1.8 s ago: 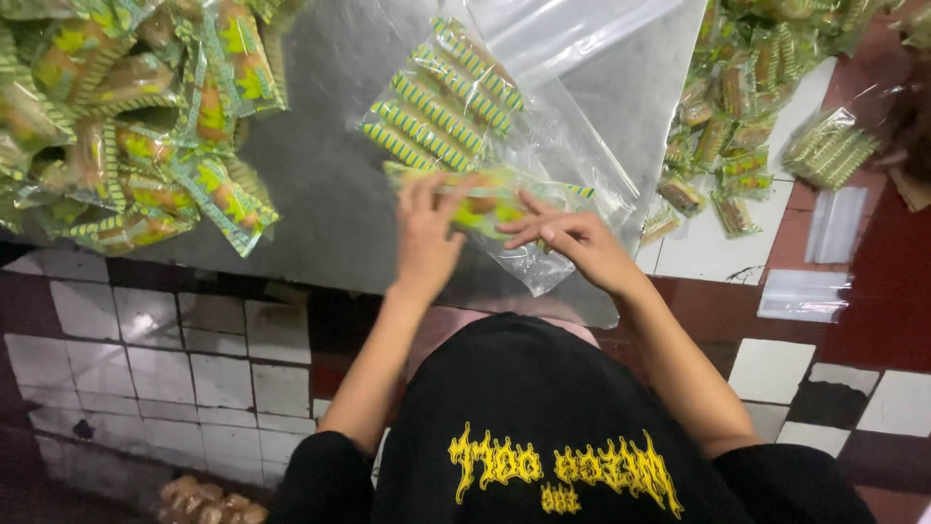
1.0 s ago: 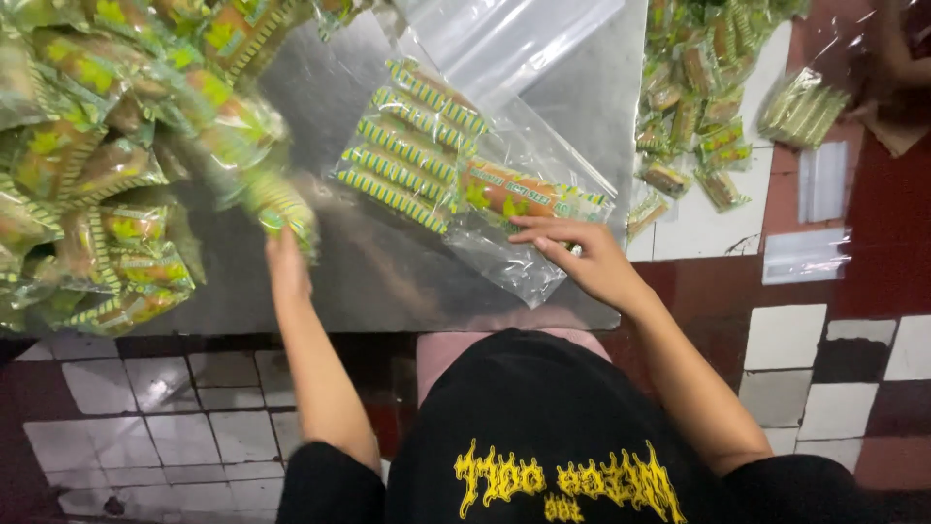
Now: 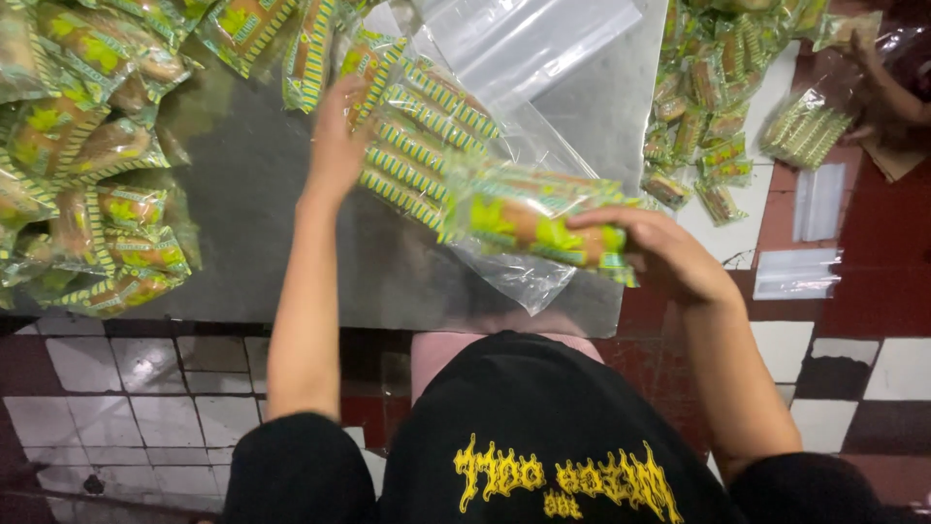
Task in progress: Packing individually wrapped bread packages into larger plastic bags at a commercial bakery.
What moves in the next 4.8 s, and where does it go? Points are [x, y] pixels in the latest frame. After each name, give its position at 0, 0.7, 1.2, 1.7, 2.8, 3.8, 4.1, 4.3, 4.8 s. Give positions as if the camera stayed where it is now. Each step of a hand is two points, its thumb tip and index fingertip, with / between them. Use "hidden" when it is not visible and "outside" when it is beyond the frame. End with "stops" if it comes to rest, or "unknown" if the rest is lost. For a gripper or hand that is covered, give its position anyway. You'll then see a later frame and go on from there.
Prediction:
clear plastic bag filled with bread packs: [436, 167] [453, 187] [422, 149] [417, 152] [414, 158] [412, 157] [416, 156] [418, 163] [426, 173]
bunch of green-striped bread packs: [538, 218] [615, 215] [634, 330] [534, 306] [522, 258] [511, 235] [511, 223] [497, 231] [474, 220]
left hand: [379, 143]/[364, 99] [504, 211]/[464, 140] [512, 233]/[466, 198] [461, 237]/[463, 232] [447, 255]/[432, 225] [426, 238]/[425, 223] [443, 260]/[435, 234] [443, 247]/[430, 234] [472, 256]/[469, 253]
right hand: [634, 226]/[571, 223] [655, 250]/[653, 212] [677, 419]/[663, 366] [571, 367]/[572, 340] [557, 310]/[557, 285] [543, 275]/[541, 247] [538, 263]/[536, 225] [516, 282]/[511, 239] [496, 295]/[495, 268]

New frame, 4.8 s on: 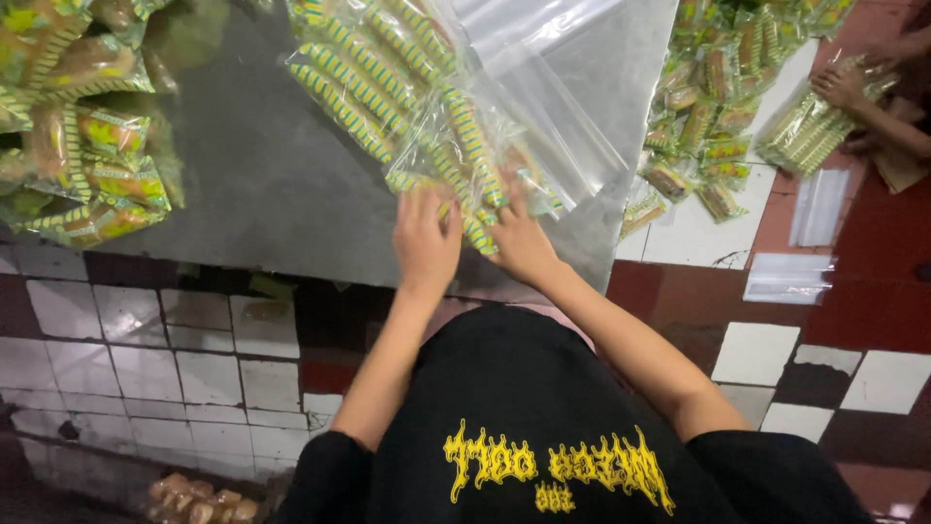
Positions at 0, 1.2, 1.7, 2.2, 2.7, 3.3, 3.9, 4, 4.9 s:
clear plastic bag filled with bread packs: [422, 109] [472, 98] [476, 93] [478, 83] [468, 73] [472, 66] [471, 68] [467, 68] [462, 67]
bunch of green-striped bread packs: [468, 167] [482, 141] [481, 131] [484, 121] [476, 114] [485, 110] [485, 111] [479, 116] [491, 97]
single green-striped bread pack: hidden [312, 14] [312, 14] [312, 14] [312, 14] [312, 14] [312, 14] [312, 14] [520, 79]
left hand: [463, 202]/[459, 198] [469, 224]/[429, 171] [473, 209]/[432, 160] [490, 198]/[435, 145] [451, 178]/[419, 136] [470, 177]/[473, 133] [470, 175]/[453, 124] [472, 180]/[447, 127] [431, 125]/[433, 103]
right hand: [485, 251]/[486, 223] [472, 219]/[470, 173] [501, 197]/[472, 170] [500, 195]/[469, 174] [514, 192]/[476, 182] [512, 191]/[492, 169] [504, 204]/[498, 176] [502, 209]/[495, 182] [628, 200]/[573, 188]

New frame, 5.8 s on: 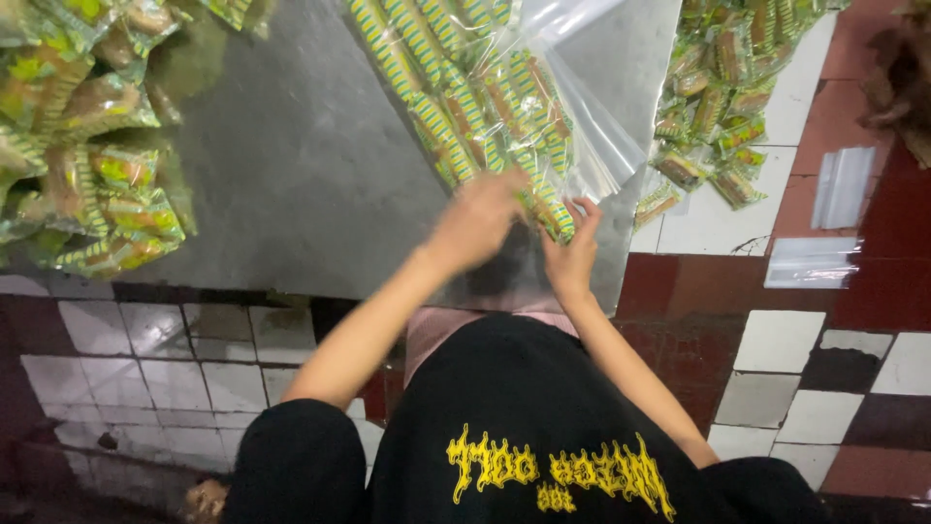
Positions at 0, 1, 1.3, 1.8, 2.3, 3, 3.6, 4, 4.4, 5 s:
clear plastic bag filled with bread packs: [473, 95] [435, 108] [432, 118] [436, 125] [424, 126] [431, 135] [427, 135] [422, 154] [409, 152] [417, 153]
bunch of green-striped bread packs: [487, 124] [455, 136] [474, 149] [479, 171] [467, 166] [478, 174] [473, 169] [462, 177] [451, 178] [462, 181]
single green-striped bread pack: [541, 196] [491, 172] [495, 169] [516, 200] hidden hidden hidden hidden hidden hidden
left hand: [509, 200]/[517, 203] [479, 112]/[457, 56] [480, 136]/[450, 80] [516, 176]/[513, 130] [513, 186]/[515, 140] [524, 185]/[522, 141] [528, 166]/[530, 122] [511, 180]/[508, 138] [485, 194]/[470, 160] [448, 219]/[416, 228]
right hand: [538, 226]/[576, 198] [497, 191]/[500, 173] [508, 198]/[514, 169] [530, 222]/[537, 202] [517, 217]/[531, 187] [534, 217]/[544, 203] [541, 166]/[552, 154] [542, 180]/[551, 169] [523, 201]/[538, 177] [507, 226]/[508, 221]

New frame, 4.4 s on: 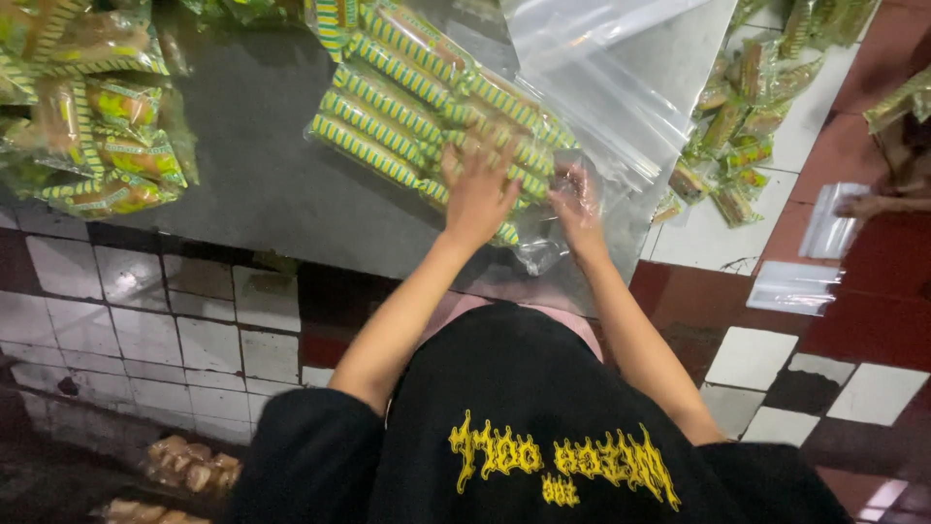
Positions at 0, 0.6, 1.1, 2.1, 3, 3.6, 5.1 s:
clear plastic bag filled with bread packs: [441, 124] [446, 127] [448, 125] [416, 118] [419, 170] [826, 10] hidden
bunch of green-striped bread packs: [495, 157] [501, 156] [503, 155] [470, 143] [447, 208] hidden hidden
clear plastic bag: hidden hidden hidden hidden hidden [518, 147] [383, 166]
left hand: [512, 179]/[502, 141] [468, 199]/[431, 203] [459, 196]/[423, 195] [510, 185]/[505, 140] [466, 270]/[464, 282] [372, 264]/[373, 225] [292, 125]/[285, 127]
right hand: [550, 191]/[567, 168] [527, 214]/[529, 210] [543, 233]/[546, 215] [515, 197]/[521, 170] [483, 251]/[503, 232] [756, 121]/[739, 104] [535, 127]/[532, 130]

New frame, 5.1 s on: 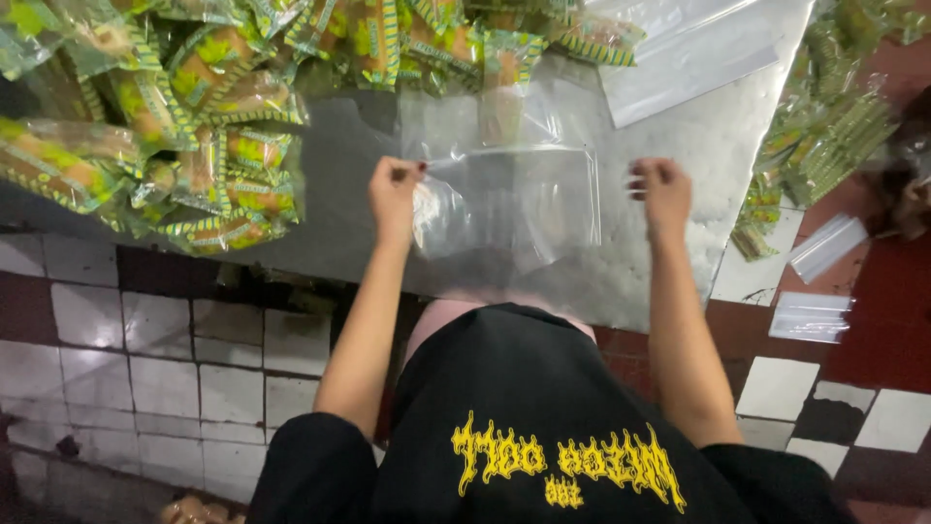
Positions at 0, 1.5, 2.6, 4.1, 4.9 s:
clear plastic bag: [509, 196] [554, 206] [613, 255] [499, 218] [442, 203]
clear plastic bag: [487, 138] [437, 71] [414, 127] [357, 178] [357, 178]
bunch of green-striped bread packs: [505, 90] [505, 90] [505, 90] [505, 90] [572, 104]
left hand: [424, 162]/[417, 164] [466, 201]/[482, 165] [444, 111]/[446, 97] [448, 177]/[451, 169] [393, 189]/[379, 194]
right hand: [642, 162]/[636, 164] [630, 207]/[668, 226] [580, 225]/[572, 203] [540, 290]/[533, 261] [601, 129]/[594, 129]

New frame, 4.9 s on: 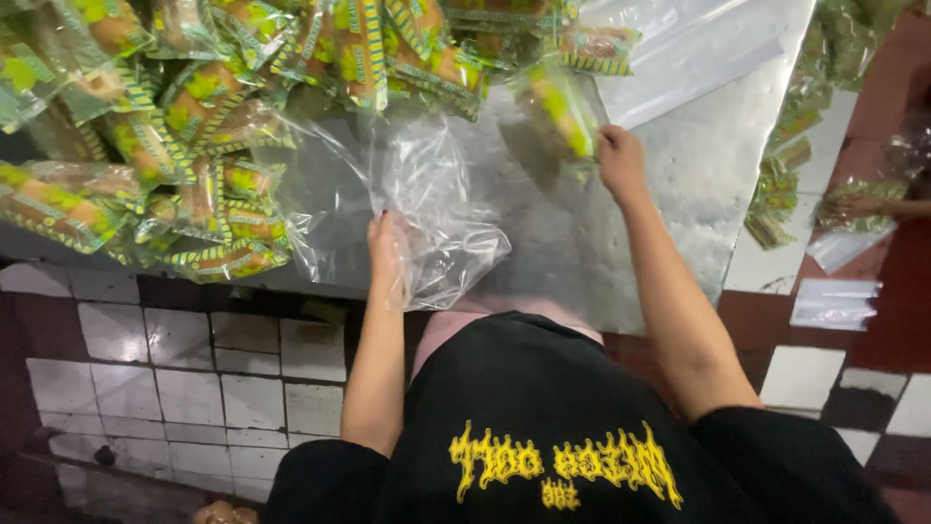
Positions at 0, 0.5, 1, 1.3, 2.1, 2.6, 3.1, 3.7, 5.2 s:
clear plastic bag: [436, 218] [566, 182] [566, 182] [566, 182] [566, 182] [566, 182] [566, 182] [566, 182] [516, 167]
bunch of green-striped bread packs: [560, 114] [542, 150] [620, 169] [746, 132] [655, 118] [655, 96] [736, 134] [761, 153] [638, 231]
left hand: [387, 208]/[374, 213] [521, 142]/[526, 136] [594, 162]/[575, 169] [526, 22]/outside [574, 137]/[613, 97] [606, 116]/[633, 96] [558, 84]/[593, 26] [628, 278]/[622, 245] [514, 220]/[525, 225]
right hand: [595, 133]/[588, 133] [614, 229]/[592, 217] [627, 245]/[603, 248] [731, 166]/[695, 170] [667, 136]/[633, 148] [644, 128]/[614, 131] [728, 173]/[700, 175] [742, 203]/[768, 184] [650, 279]/[655, 279]

